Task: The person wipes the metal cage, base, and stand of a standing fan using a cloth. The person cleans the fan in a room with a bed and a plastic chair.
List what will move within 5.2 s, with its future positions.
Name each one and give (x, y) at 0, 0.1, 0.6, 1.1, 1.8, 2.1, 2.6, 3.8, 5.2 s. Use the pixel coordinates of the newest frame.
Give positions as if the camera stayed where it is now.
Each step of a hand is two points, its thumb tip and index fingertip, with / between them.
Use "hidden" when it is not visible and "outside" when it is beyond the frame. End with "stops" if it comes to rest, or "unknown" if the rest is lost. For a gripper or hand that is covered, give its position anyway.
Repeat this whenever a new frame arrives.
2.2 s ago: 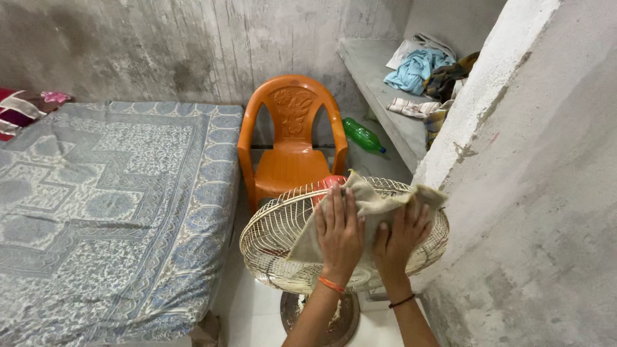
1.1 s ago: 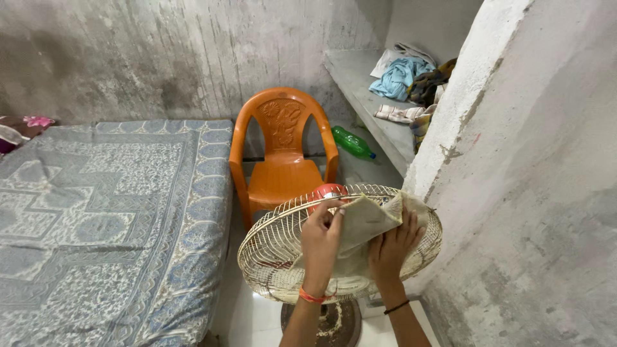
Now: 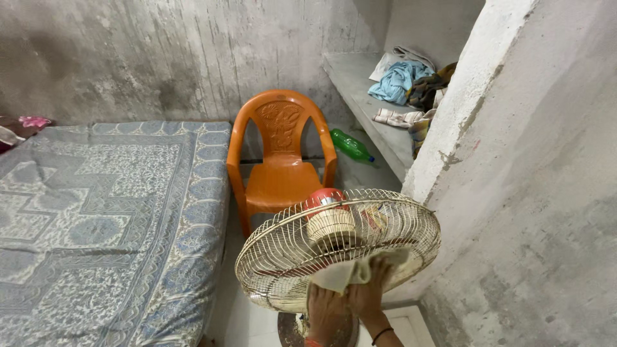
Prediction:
beige cleaning cloth: (355, 273) (339, 269) (304, 250) (385, 219) (360, 284) (377, 234) (357, 290) (352, 248) (372, 232)
left hand: (348, 290)/(346, 272) (328, 278)/(322, 261) (303, 259)/(296, 238) (397, 216)/(390, 193) (361, 295)/(356, 275) (382, 233)/(376, 210) (354, 311)/(353, 290) (362, 246)/(360, 222) (379, 244)/(379, 220)
right hand: (345, 269)/(359, 248) (331, 267)/(340, 244) (308, 265)/(313, 250) (404, 214)/(420, 191) (359, 289)/(365, 270) (387, 233)/(402, 210) (352, 300)/(364, 279) (368, 255)/(376, 231) (379, 253)/(387, 233)

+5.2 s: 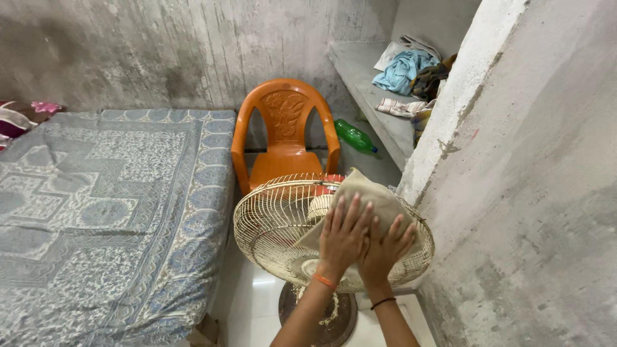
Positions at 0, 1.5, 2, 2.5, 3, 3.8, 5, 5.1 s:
beige cleaning cloth: (361, 214) (364, 233) (369, 200) (369, 224) (352, 255) (362, 264) (369, 217) (367, 220)
left hand: (367, 226)/(367, 203) (363, 247)/(364, 224) (376, 177)/(366, 174) (371, 192)/(363, 184) (347, 265)/(350, 251) (348, 269)/(348, 249) (371, 215)/(369, 189) (365, 234)/(366, 209)
right hand: (367, 234)/(375, 215) (357, 250)/(368, 232) (377, 180)/(379, 167) (376, 194)/(383, 180) (344, 266)/(350, 252) (345, 273)/(351, 253) (372, 218)/(379, 199) (363, 234)/(373, 216)

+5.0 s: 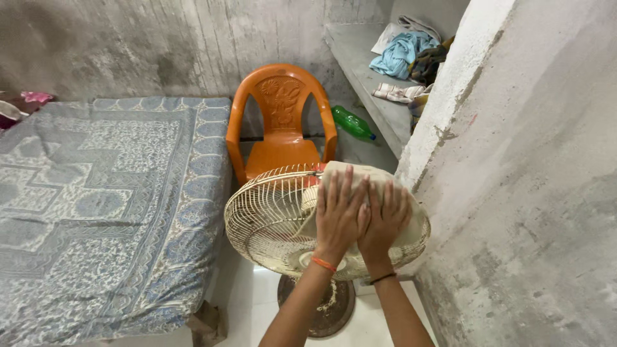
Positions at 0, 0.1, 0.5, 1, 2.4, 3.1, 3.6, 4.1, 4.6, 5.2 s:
beige cleaning cloth: (362, 204) (361, 208) (365, 223) (377, 183) (380, 193) (341, 210) (330, 251) (289, 207) (310, 263) (352, 213)
left hand: (364, 203)/(363, 176) (358, 221)/(360, 197) (363, 223)/(354, 196) (374, 141)/(363, 153) (387, 183)/(378, 162) (340, 219)/(337, 203) (328, 252)/(326, 237) (272, 198)/(264, 184) (314, 266)/(310, 247) (352, 228)/(349, 215)
right hand: (366, 206)/(374, 186) (357, 222)/(367, 203) (355, 221)/(364, 206) (383, 145)/(379, 147) (387, 179)/(388, 161) (342, 212)/(346, 194) (327, 250)/(334, 230) (277, 202)/(277, 186) (314, 265)/(321, 246) (348, 213)/(362, 193)

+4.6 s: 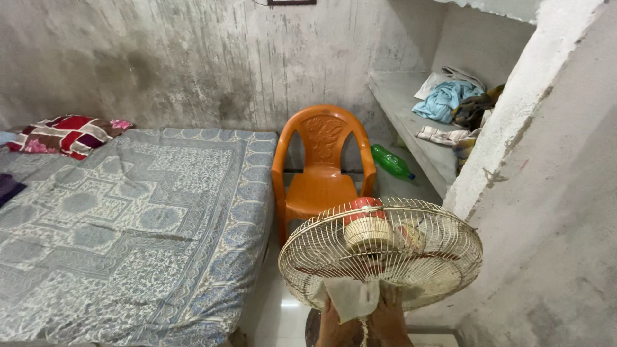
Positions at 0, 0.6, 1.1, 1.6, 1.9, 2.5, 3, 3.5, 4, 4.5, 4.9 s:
beige cleaning cloth: (355, 297) (403, 249) (408, 263) (422, 216) (417, 231) (413, 262) (421, 220) (418, 209) (442, 223) (440, 214) (423, 226)
left hand: (359, 300)/(357, 280) (402, 263)/(399, 250) (417, 270)/(419, 250) (421, 177)/(409, 188) (434, 207)/(417, 189) (429, 273)/(424, 249) (425, 183)/(412, 192) (417, 178)/(407, 183) (465, 233)/(446, 204) (459, 202)/(438, 183) (429, 185)/(411, 191)
right hand: (359, 299)/(366, 281) (398, 248)/(413, 229) (406, 271)/(411, 256) (421, 185)/(419, 190) (435, 213)/(438, 197) (406, 274)/(427, 254) (429, 195)/(428, 201) (417, 188)/(417, 195) (417, 241)/(437, 215) (447, 209)/(452, 187) (423, 194)/(413, 197)

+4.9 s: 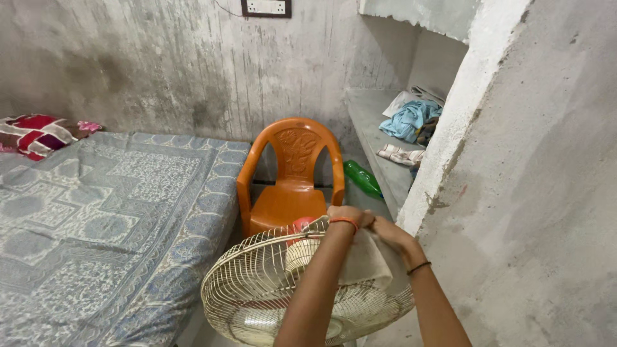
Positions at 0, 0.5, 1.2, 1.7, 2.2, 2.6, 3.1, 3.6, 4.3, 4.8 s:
beige cleaning cloth: (362, 255) (362, 264) (266, 282) (266, 271) (247, 267) (266, 289) (252, 264) (229, 279) (236, 252) (254, 290)
left hand: (369, 212)/(353, 217) (386, 241)/(367, 222) (274, 302)/(262, 281) (249, 238)/(259, 246) (222, 282)/(226, 259) (249, 313)/(236, 292) (243, 230)/(250, 227) (219, 297)/(215, 280) (242, 257)/(227, 238) (263, 304)/(257, 280)
right hand: (364, 221)/(355, 223) (383, 241)/(378, 225) (270, 294)/(274, 272) (254, 245)/(265, 246) (239, 264)/(248, 240) (258, 324)/(271, 301) (242, 237)/(252, 237) (223, 282)/(224, 261) (251, 259)/(267, 242) (271, 303)/(278, 282)

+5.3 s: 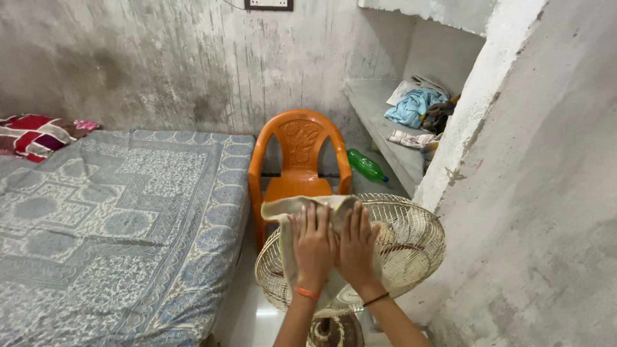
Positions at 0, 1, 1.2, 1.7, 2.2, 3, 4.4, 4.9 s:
beige cleaning cloth: (316, 236) (323, 245) (327, 275) (364, 236) (362, 273) (373, 293) (360, 326) (340, 314)
left hand: (329, 226)/(323, 204) (331, 243)/(332, 220) (340, 286)/(342, 267) (380, 247)/(383, 224) (370, 273)/(371, 265) (365, 303)/(368, 291) (357, 325)/(357, 323) (332, 318)/(334, 311)
right hand: (334, 234)/(348, 210) (336, 248)/(341, 227) (337, 279)/(352, 262) (383, 247)/(402, 229) (367, 272)/(383, 255) (375, 299)/(386, 280) (363, 322)/(377, 310) (346, 310)/(354, 301)

